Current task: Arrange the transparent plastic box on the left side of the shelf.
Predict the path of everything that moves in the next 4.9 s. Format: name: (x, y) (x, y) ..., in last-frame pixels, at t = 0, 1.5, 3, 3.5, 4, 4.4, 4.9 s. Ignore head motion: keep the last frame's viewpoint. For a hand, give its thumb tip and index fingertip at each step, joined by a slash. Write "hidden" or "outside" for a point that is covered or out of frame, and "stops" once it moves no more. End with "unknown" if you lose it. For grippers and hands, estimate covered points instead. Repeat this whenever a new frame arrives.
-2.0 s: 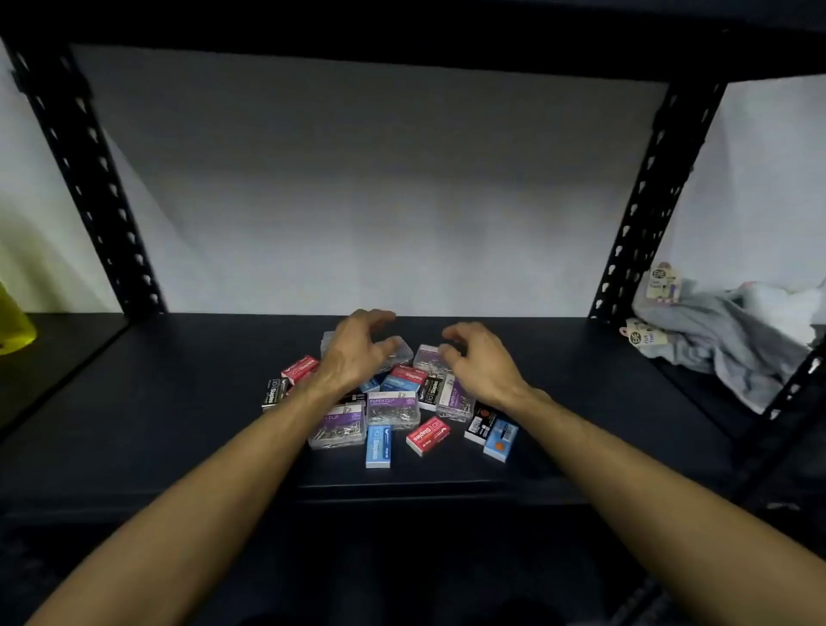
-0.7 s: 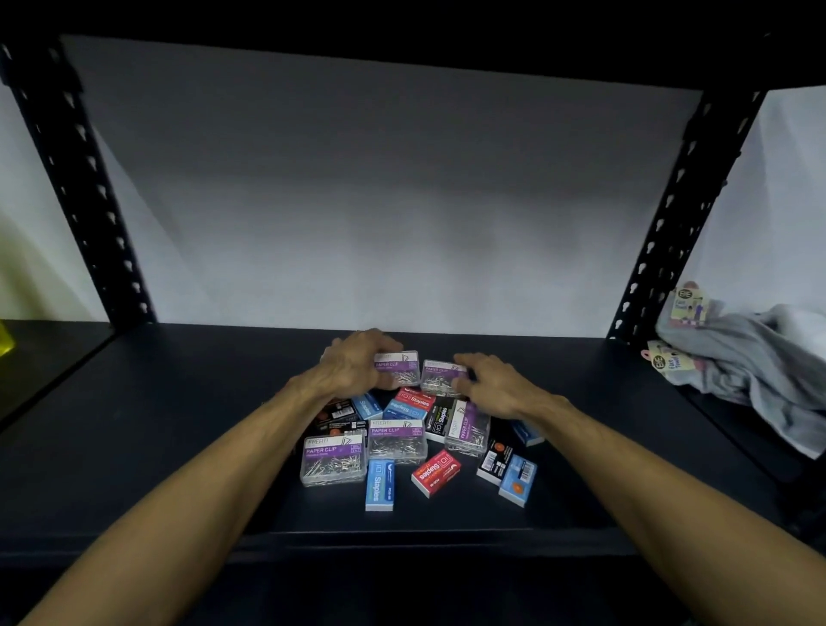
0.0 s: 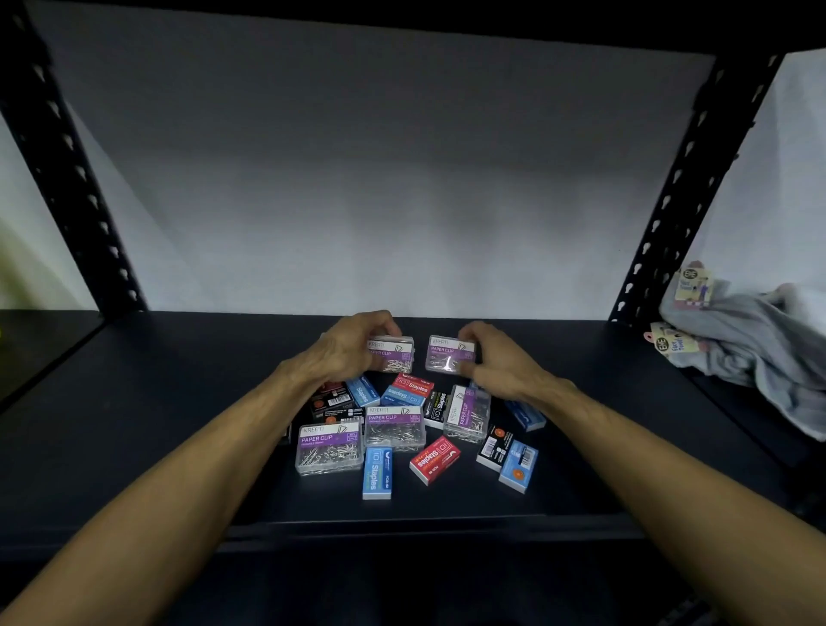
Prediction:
transparent paper clip box with purple label: (390, 354) (217, 326) (174, 341) stops
transparent paper clip box with purple label: (450, 356) (316, 320) (251, 338) stops
left hand: (391, 364)/(397, 341) (208, 330)/(224, 311) (176, 304)/(176, 277) (294, 327)/(298, 303) (340, 445)/(343, 404) (338, 465)/(344, 428) (325, 455)/(340, 409)
right hand: (457, 366)/(459, 341) (322, 322)/(315, 296) (292, 311)/(287, 294) (356, 330)/(352, 315) (389, 422)/(390, 395) (399, 428)/(397, 396) (399, 434)/(397, 397)

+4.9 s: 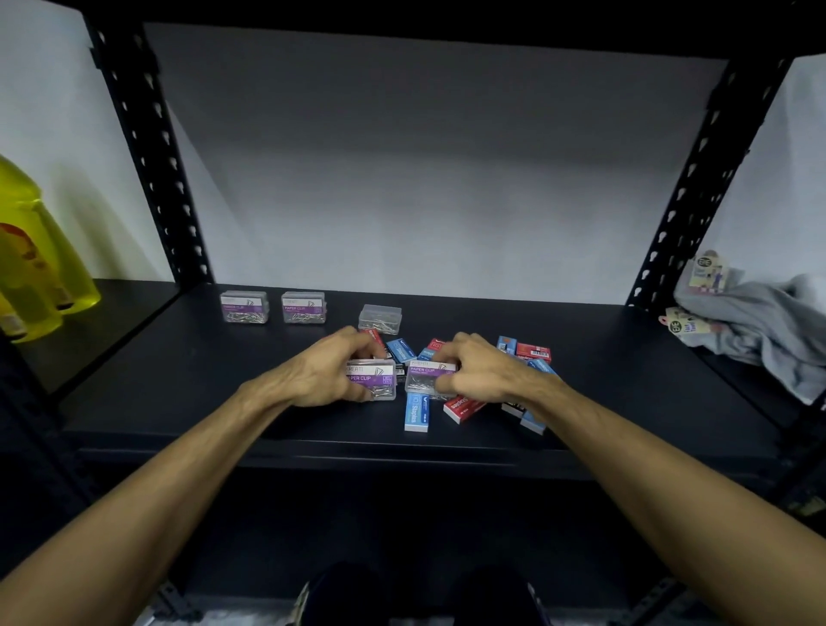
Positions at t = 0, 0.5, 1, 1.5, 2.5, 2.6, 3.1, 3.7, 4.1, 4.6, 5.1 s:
transparent paper clip box with purple label: (370, 379) (368, 379) (368, 377) (279, 333) (225, 331) stops
transparent paper clip box with purple label: (430, 377) (430, 374) (427, 376) (358, 324) (286, 335) (285, 335) (282, 332) stops
transparent paper clip box with purple label: (379, 319) (379, 319) (379, 319) (379, 319) (379, 319) (379, 319) (379, 319) (379, 319) (385, 318) (404, 322) (399, 314)
left hand: (372, 395)/(385, 359) (365, 388)/(386, 354) (364, 381)/(384, 358) (267, 338)/(287, 313) (217, 333)/(237, 313) (218, 333)/(236, 313) (241, 303)/(240, 274) (363, 309)/(365, 279) (397, 330)/(399, 302) (412, 326)/(411, 313) (398, 286)/(405, 299)
right hand: (433, 382)/(431, 356) (433, 391)/(434, 354) (433, 378)/(421, 353) (363, 325)/(355, 299) (287, 333)/(280, 310) (286, 333)/(280, 310) (290, 327)/(287, 296) (402, 317)/(398, 300) (478, 342)/(470, 328) (503, 367)/(476, 355) (500, 369)/(478, 347)

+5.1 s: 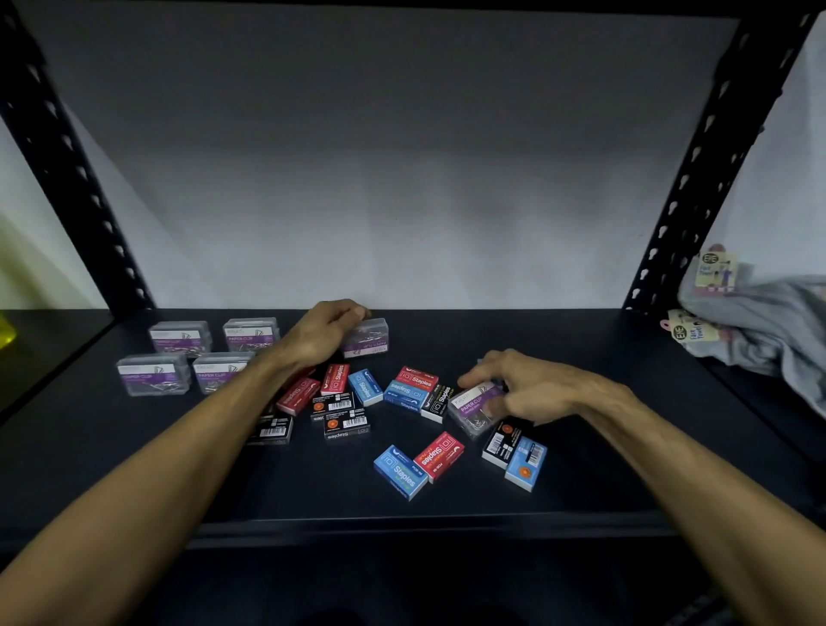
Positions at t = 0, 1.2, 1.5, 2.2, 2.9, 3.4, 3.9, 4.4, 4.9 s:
transparent paper clip box with purple label: (365, 338) (369, 339) (354, 331) (201, 368) (153, 409) (149, 410) (152, 406) (139, 409) (139, 409)
transparent paper clip box with purple label: (476, 407) (478, 388) (454, 367) (293, 382) (198, 416) (210, 414) stops
left hand: (361, 308)/(370, 320) (373, 349)/(378, 325) (355, 341)/(355, 320) (181, 383)/(199, 340) (118, 427)/(151, 383) (100, 435)/(124, 398) (112, 429)/(133, 391) (134, 374)/(133, 332) (286, 336)/(292, 303)
right hand: (481, 405)/(455, 377) (479, 394)/(477, 371) (456, 376)/(453, 349) (297, 390)/(292, 362) (199, 422)/(192, 396) (205, 421)/(200, 390) (200, 418)/(195, 391) (204, 402)/(206, 375) (343, 376)/(342, 361)

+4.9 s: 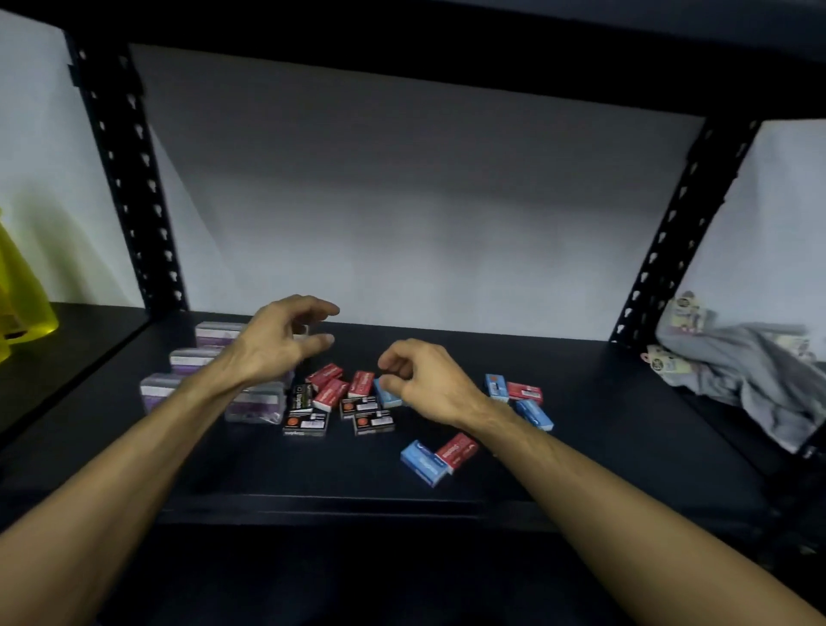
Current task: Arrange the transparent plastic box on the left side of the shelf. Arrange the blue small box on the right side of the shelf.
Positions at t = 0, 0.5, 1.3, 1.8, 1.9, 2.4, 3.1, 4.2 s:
small blue staples box: (497, 386) (497, 386) (502, 381) (498, 386) (497, 387) (498, 390) (504, 402) (500, 400)
left hand: (334, 339)/(341, 310) (472, 376)/(479, 353) (509, 400)/(508, 375) (491, 393)/(515, 363) (490, 394)/(511, 368) (497, 397)/(503, 387) (520, 384)/(499, 388) (497, 402)/(512, 388)
right hand: (380, 377)/(379, 364) (516, 391)/(515, 387) (538, 413)/(542, 409) (542, 418)/(545, 402) (542, 418)/(546, 401) (544, 415)/(539, 400) (550, 414)/(543, 398) (559, 413)/(548, 391)

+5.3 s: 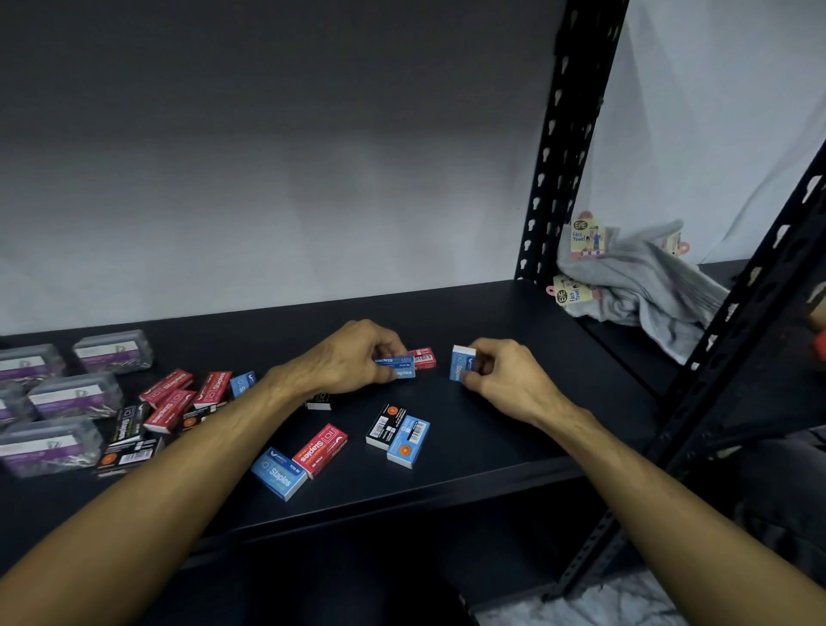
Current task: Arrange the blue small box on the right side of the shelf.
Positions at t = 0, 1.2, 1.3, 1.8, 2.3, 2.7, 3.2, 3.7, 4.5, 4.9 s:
small blue staples box: (398, 367) (450, 325) (457, 327) (470, 329) (473, 333) (473, 334) (469, 336) stops
small blue staples box: (462, 363) (498, 332) (499, 332) (501, 328) (507, 333) (507, 334) (518, 328) stops
left hand: (398, 373)/(408, 362) (449, 331)/(456, 318) (454, 334)/(461, 321) (467, 336)/(472, 325) (470, 340)/(477, 328) (478, 337)/(474, 313) (390, 335)/(390, 317) (244, 368)/(255, 350) (241, 400)/(262, 370) (246, 405)/(260, 380)
right hand: (465, 375)/(462, 369) (510, 328)/(494, 317) (513, 326)/(497, 316) (518, 321)/(500, 312) (524, 324)/(504, 320) (517, 329)/(503, 300) (433, 334)/(426, 312) (316, 379)/(313, 360) (288, 391)/(296, 369) (290, 402)/(297, 366)

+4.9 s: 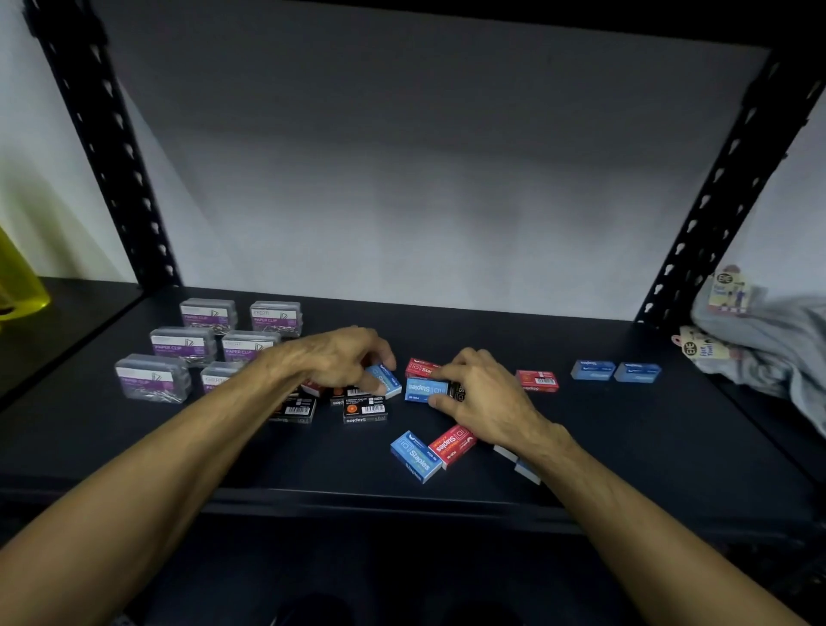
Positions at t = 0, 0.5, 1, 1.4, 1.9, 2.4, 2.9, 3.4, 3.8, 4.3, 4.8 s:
small blue staples box: (383, 381) (383, 374) (385, 377) (385, 375) (384, 376) (385, 376) (386, 375) (408, 369) (506, 378) (603, 392) (610, 393)
small blue staples box: (426, 390) (432, 393) (433, 385) (415, 381) (414, 381) (424, 389) (429, 391) (461, 378) (572, 388) (661, 403) (660, 398)
left hand: (384, 387)/(394, 368) (390, 387)/(395, 369) (373, 379)/(395, 366) (375, 377)/(394, 369) (374, 379)/(394, 368) (375, 376)/(393, 369) (376, 377)/(398, 369) (399, 373)/(420, 358) (494, 383)/(515, 367) (591, 394)/(609, 376) (598, 394)/(614, 377)
right hand: (427, 394)/(430, 363) (435, 397)/(438, 377) (435, 384)/(437, 374) (414, 379)/(411, 362) (414, 385)/(412, 366) (422, 391)/(417, 371) (436, 392)/(419, 371) (472, 376)/(453, 357) (588, 389)/(565, 372) (684, 407)/(655, 387) (680, 397)/(651, 380)

